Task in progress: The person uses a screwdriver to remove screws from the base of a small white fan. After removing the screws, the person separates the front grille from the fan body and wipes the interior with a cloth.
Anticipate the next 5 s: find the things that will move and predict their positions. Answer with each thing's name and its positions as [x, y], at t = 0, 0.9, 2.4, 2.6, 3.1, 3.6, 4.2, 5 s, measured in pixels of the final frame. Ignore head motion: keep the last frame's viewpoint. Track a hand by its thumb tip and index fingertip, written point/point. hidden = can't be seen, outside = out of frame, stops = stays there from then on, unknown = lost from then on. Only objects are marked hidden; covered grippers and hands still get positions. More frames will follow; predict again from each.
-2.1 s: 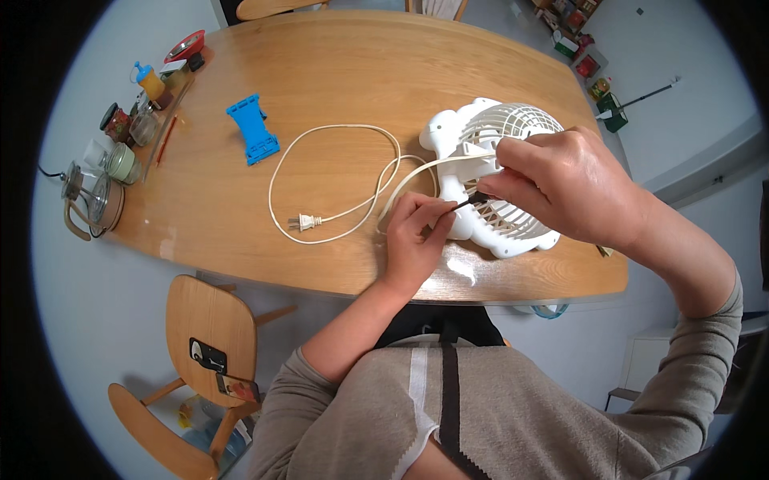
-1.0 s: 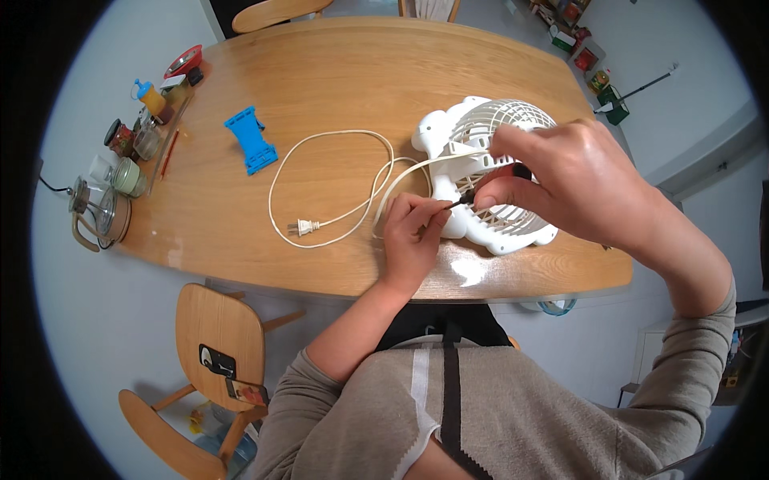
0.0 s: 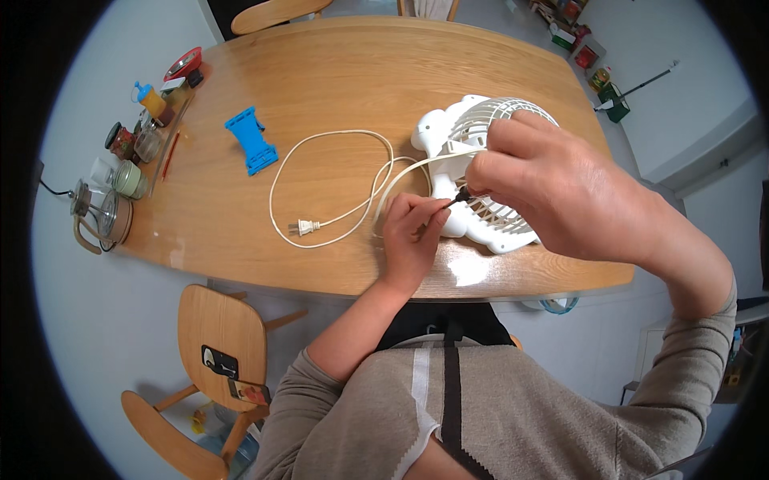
red and black screwdriver: [471, 191] [469, 189] [475, 185] [479, 186] [534, 186] [537, 246] [548, 216] [591, 198]
small white fan with power cord: [493, 174] [493, 174] [493, 174] [493, 174] [495, 167] [501, 167] [502, 158] [498, 159]
left hand: [444, 214]/[444, 204] [446, 213]/[445, 203] [445, 218]/[440, 199] [446, 221]/[439, 196] [462, 235]/[432, 185] [464, 244]/[432, 195] [463, 226]/[444, 199] [470, 233]/[450, 208]
right hand: [484, 197]/[499, 177] [487, 200]/[491, 172] [473, 200]/[482, 163] [490, 184]/[499, 166] [561, 178]/[568, 172] [554, 222]/[567, 220] [523, 210]/[520, 201] [507, 192]/[507, 186]

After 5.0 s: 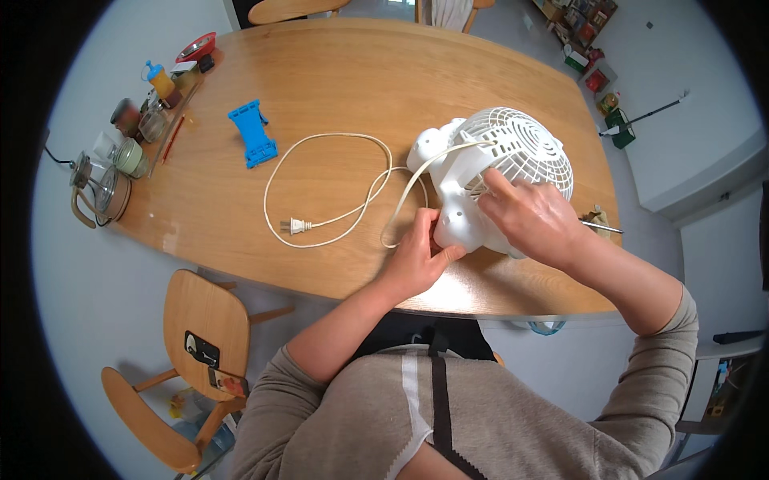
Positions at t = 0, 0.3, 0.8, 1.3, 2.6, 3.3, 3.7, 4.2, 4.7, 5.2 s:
red and black screwdriver: [585, 223] [585, 225] [585, 227] [627, 240] [625, 224] [622, 213] [609, 220] [605, 226] [600, 235] [589, 266]
small white fan with power cord: [495, 176] [498, 177] [506, 176] [530, 176] [541, 175] [530, 169] [522, 171] [514, 171] stops
left hand: [460, 247]/[443, 220] [457, 248]/[440, 220] [449, 238]/[434, 209] [409, 213]/[394, 192] [527, 243]/[542, 246] [526, 245]/[543, 250] [530, 247]/[546, 250] [535, 247]/[550, 252] [535, 242]/[554, 262] [530, 317]/[537, 301]
right hand: [501, 210]/[502, 204] [521, 192]/[520, 187] [497, 206]/[497, 199] [626, 184]/[627, 189] [671, 191]/[654, 208] [657, 186]/[625, 209] [628, 194]/[626, 200] [651, 229]/[624, 223] [638, 241]/[612, 230] [611, 285]/[601, 272]

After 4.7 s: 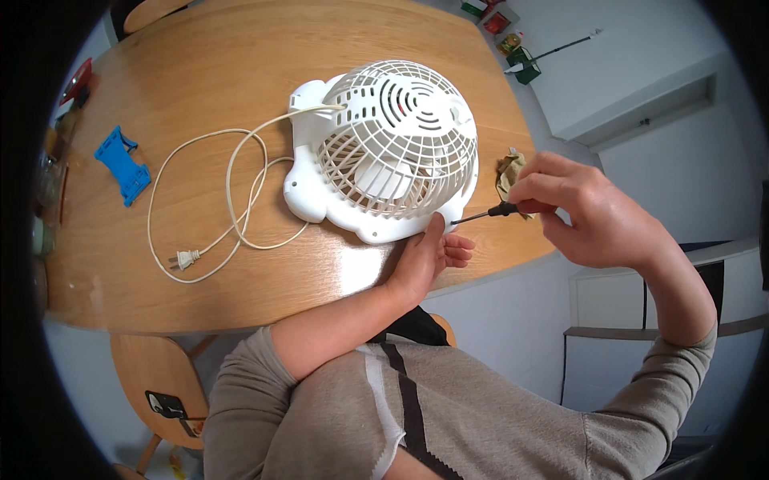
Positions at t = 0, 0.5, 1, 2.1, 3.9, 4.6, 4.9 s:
red and black screwdriver: [508, 209] [499, 242] [508, 241] [505, 241] [505, 230] [485, 244] [491, 245]
small white fan with power cord: [387, 151] [392, 153] [394, 151] [395, 150] [396, 150] [407, 153] [419, 159]
left hand: [435, 212]/[461, 228] [444, 296]/[447, 278] [419, 273]/[437, 238] [421, 278]/[434, 244] [422, 278]/[433, 247] [416, 281]/[434, 247] [426, 257]/[443, 227]
right hand: [558, 211]/[523, 202] [528, 259]/[515, 248] [519, 257]/[520, 239] [521, 259]/[521, 251] [515, 212]/[527, 219] [506, 260]/[510, 254] [504, 260]/[498, 252]

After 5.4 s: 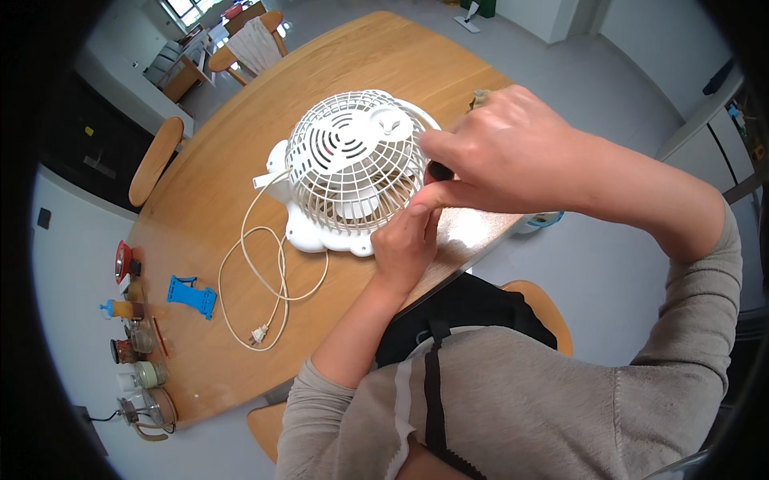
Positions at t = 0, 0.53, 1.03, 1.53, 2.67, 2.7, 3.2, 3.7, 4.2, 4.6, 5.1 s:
red and black screwdriver: [437, 176] [436, 206] [442, 202] [435, 212] [416, 214] [416, 212] [420, 207] [421, 204] [414, 206] [411, 210] [402, 216]
small white fan with power cord: [354, 169] [363, 166] [368, 170] [360, 172] [340, 174] [340, 174] stops
left hand: [437, 209]/[432, 204] [429, 221]/[423, 221] [422, 224]/[421, 222] [401, 248]/[407, 239] [401, 226]/[423, 230] [401, 225]/[423, 230] [407, 229]/[411, 223] [402, 230]/[406, 221] stops
right hand: [443, 195]/[459, 157] [463, 200]/[443, 188] [432, 223]/[461, 191] [449, 206]/[467, 193] [417, 229]/[424, 199] [409, 228]/[419, 193] [405, 196]/[439, 188] [435, 209]/[423, 194] [425, 202]/[419, 185] [427, 218]/[414, 198] [415, 225]/[406, 205]

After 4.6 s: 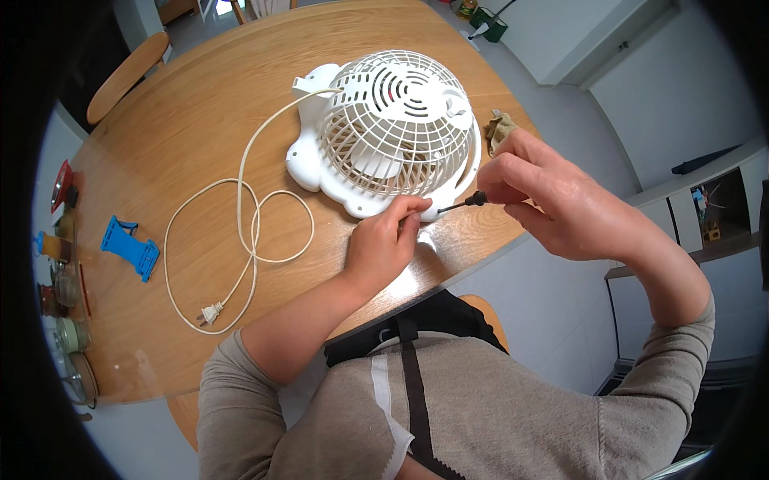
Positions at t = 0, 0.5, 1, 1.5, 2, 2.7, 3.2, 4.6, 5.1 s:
red and black screwdriver: [482, 198] [477, 201] [483, 191] [479, 191] [482, 194] [485, 196] [485, 196] [489, 170] [512, 173]
small white fan with power cord: [388, 134] [388, 135] [389, 134] [390, 134] [390, 134] [391, 133] [393, 133] [419, 134] [420, 133]
right hand: [497, 211]/[491, 186] [489, 215]/[487, 192] [496, 193]/[499, 179] [495, 196]/[494, 178] [495, 194]/[492, 167] [491, 203]/[486, 177] [497, 195]/[491, 170] [483, 168]/[486, 128] [516, 181]/[509, 137]

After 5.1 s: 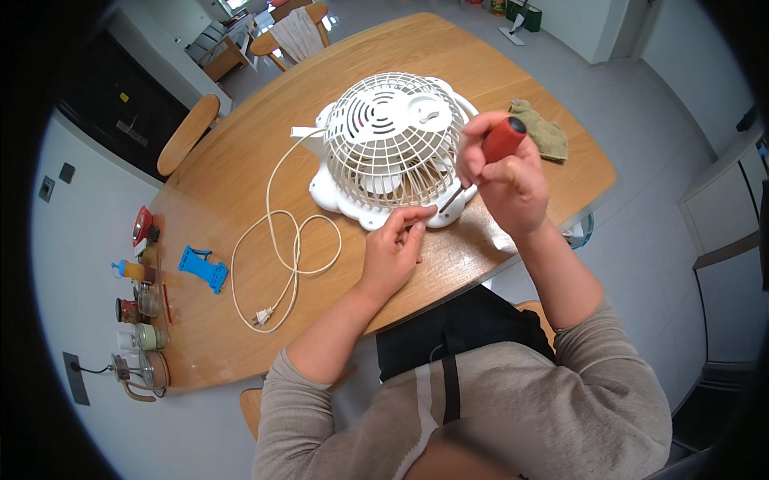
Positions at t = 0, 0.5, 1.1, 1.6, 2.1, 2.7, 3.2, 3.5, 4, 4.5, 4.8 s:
red and black screwdriver: [481, 166] [515, 195] [500, 196] [492, 204] [481, 212] [484, 212] [489, 215] [493, 216] [504, 207] [515, 197] [522, 198]
small white fan with power cord: [390, 150] [396, 150] [396, 151] [400, 153] [398, 158] [400, 159] [400, 155] [399, 155] [395, 160] [402, 161] [410, 157]
left hand: [422, 224]/[428, 211] [425, 235]/[430, 216] [476, 197]/[476, 172] [466, 191]/[462, 179] [459, 194]/[452, 187] [456, 194]/[451, 184] [463, 189]/[456, 179] [465, 184]/[460, 175] [470, 198]/[469, 187] [314, 188]/[307, 174] [330, 182]/[325, 169]
right hand: [491, 173]/[465, 130] [507, 143]/[504, 151] [487, 160]/[484, 155] [478, 172]/[474, 160] [467, 179]/[465, 169] [469, 183]/[472, 168] [473, 186]/[477, 175] [477, 187]/[482, 175] [486, 158]/[480, 152] [492, 152]/[482, 143] [502, 152]/[489, 145]

